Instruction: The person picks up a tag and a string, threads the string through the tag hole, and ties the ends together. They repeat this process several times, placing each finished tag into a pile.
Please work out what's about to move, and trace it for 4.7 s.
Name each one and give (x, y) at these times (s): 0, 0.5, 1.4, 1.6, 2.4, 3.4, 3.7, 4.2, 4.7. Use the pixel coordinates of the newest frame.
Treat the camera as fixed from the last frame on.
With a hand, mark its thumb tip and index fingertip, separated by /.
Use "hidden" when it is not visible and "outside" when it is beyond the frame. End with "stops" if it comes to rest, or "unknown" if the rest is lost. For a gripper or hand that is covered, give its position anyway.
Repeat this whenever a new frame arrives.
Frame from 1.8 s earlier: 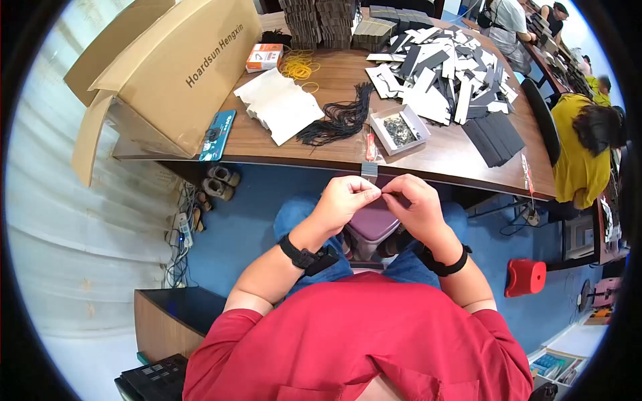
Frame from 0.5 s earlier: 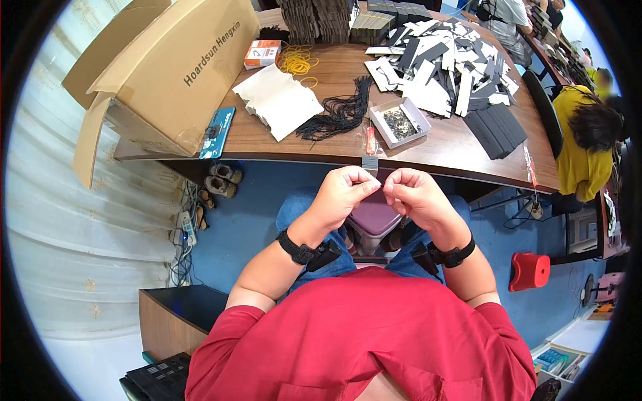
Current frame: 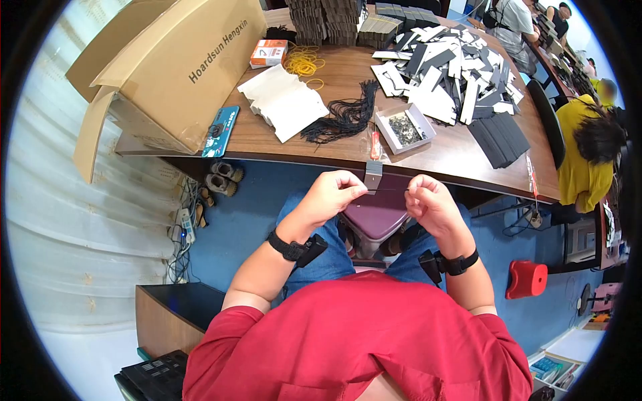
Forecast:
black and white paper tag: (372, 182) (372, 182) (372, 182) (372, 182) (368, 181) (368, 181) (368, 184) (365, 197) (361, 199)
black string: (387, 190) (378, 188) (372, 192) (374, 185) (374, 187) (374, 187) (375, 188) (371, 194) (373, 184)
left hand: (366, 188)/(364, 192) (367, 178)/(374, 187) (367, 193)/(365, 191) (365, 183)/(365, 183) (372, 192)/(374, 193) (372, 191)/(374, 194) (370, 194)/(372, 195) (366, 205)/(368, 206) (352, 202)/(355, 205)
right hand: (410, 191)/(413, 192) (382, 195)/(384, 188) (380, 190)/(378, 191) (382, 181)/(382, 185) (384, 192)/(380, 176) (379, 188)/(379, 178) (378, 184)/(380, 178) (373, 188)/(376, 187) (387, 178)/(383, 180)

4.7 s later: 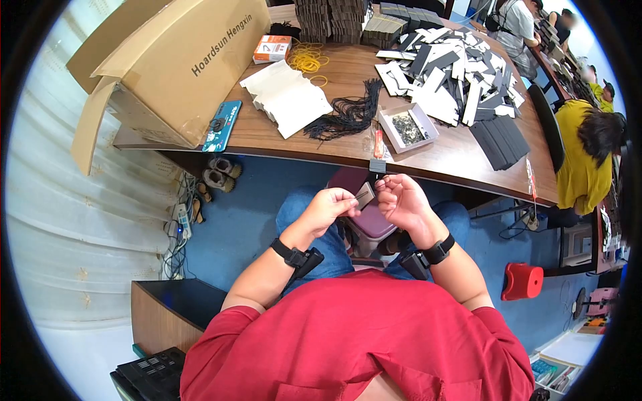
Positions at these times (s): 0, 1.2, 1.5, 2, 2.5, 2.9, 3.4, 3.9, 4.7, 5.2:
black and white paper tag: (364, 196) (364, 234) (366, 223) (386, 181) (488, 146) stops
white paper tag: hidden hidden hidden hidden (291, 125) (382, 177) (377, 189) stops
black string: (376, 182) (384, 207) (404, 193) hidden hidden hidden hidden hidden hidden hidden
left hand: (355, 200)/(357, 203) (375, 220)/(381, 215) (375, 210)/(377, 213) (361, 183)/(360, 171) (289, 134)/(282, 124) (364, 202)/(358, 185) (370, 182)/(369, 180) stops
right hand: (391, 177)/(386, 178) (390, 198)/(387, 200) (429, 167)/(421, 173) (413, 180)/(416, 186) (465, 132)/(468, 122) (384, 180)/(379, 176) (376, 196)/(382, 200) (377, 195)/(382, 198) (375, 195)/(382, 198) (376, 192)/(381, 193)

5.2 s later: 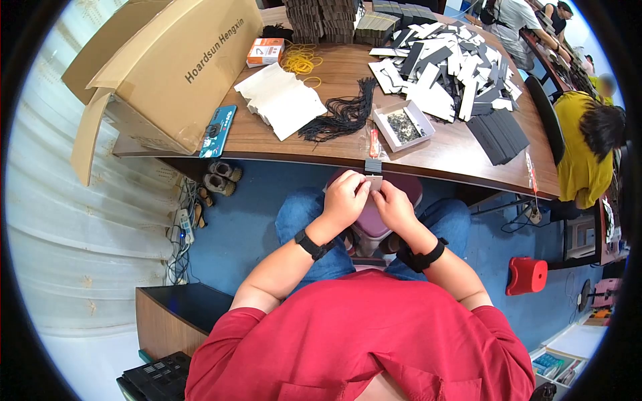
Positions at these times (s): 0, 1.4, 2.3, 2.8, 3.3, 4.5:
black string: hidden (334, 147) (360, 148) (392, 174) (378, 163) (387, 153)
left hand: (368, 184)/(365, 182) (328, 160)/(324, 161) (348, 157)/(348, 137) (388, 175)/(399, 164) (375, 169)/(384, 171) (385, 154)/(390, 152)
right hand: (373, 192)/(379, 193) (361, 193)/(357, 181) (463, 196)/(450, 194) (399, 184)/(393, 180) (406, 125)/(403, 121) (416, 135)/(407, 126)

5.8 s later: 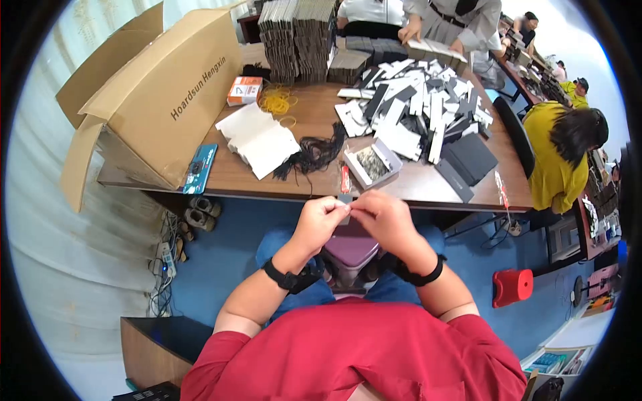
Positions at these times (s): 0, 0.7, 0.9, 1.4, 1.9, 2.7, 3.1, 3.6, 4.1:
black string: (349, 207) (345, 215) (324, 232) (322, 227) (329, 202) (350, 203) (350, 210) stops
left hand: (347, 203)/(350, 211) (344, 205)/(346, 209) (321, 189)/(326, 193) (306, 182)/(312, 186) (280, 176)/(286, 177) (345, 200)/(347, 201) (349, 205)/(354, 209) (353, 212)/(356, 219) (352, 210)/(357, 214)
right hand: (355, 213)/(356, 208) (352, 212)/(340, 204) (341, 246)/(328, 234) (333, 240)/(327, 241) (382, 221)/(377, 223) (357, 207)/(347, 186) (356, 215)/(349, 184) (361, 210)/(363, 207) (362, 215)/(364, 206)

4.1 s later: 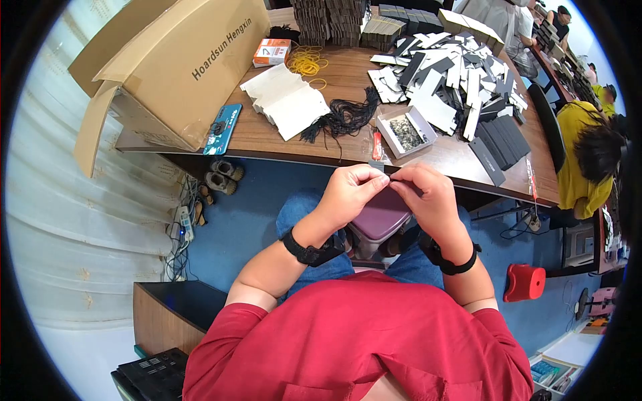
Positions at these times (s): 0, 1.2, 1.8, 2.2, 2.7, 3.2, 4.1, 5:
black string: (389, 179) (391, 178) (394, 180) (395, 177) (369, 214) (383, 190) (383, 189) (390, 184)
left hand: (386, 178)/(390, 183) (387, 182)/(388, 182) (384, 185)/(388, 184) (382, 181)/(388, 171) (378, 171)/(384, 176) (383, 195)/(384, 192) (386, 190)/(386, 187) (383, 184)/(385, 186)
right hand: (396, 185)/(399, 175) (400, 189)/(402, 173) (406, 182)/(410, 178) (399, 183)/(400, 182) (397, 189)/(399, 187) (393, 193)/(396, 190) (392, 194)/(395, 194) (397, 192)/(397, 183)

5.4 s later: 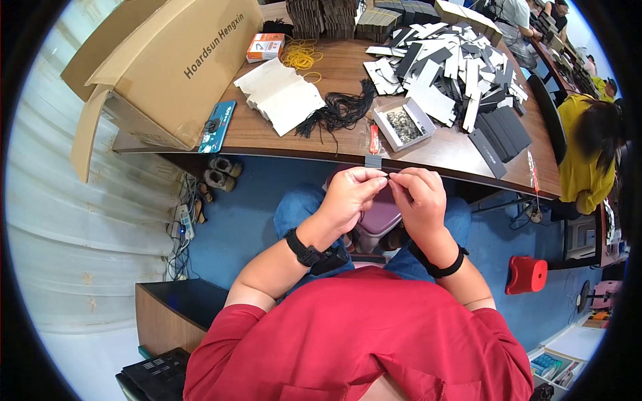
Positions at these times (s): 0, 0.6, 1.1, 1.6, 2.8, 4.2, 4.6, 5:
black string: (388, 176) (396, 185) (389, 183) (389, 181) (370, 197) (374, 186) stops
left hand: (381, 180)/(387, 179) (388, 186)/(390, 184) (382, 185)/(384, 183) (359, 179)/(362, 183) (368, 204)/(379, 188) (369, 190)/(372, 190) stops
right hand: (395, 183)/(397, 179) (403, 186)/(403, 188) (434, 164)/(413, 181) (415, 182)/(415, 181) (372, 204)/(373, 203) (382, 184)/(378, 169) (379, 181)/(380, 172) (379, 182)/(376, 169)

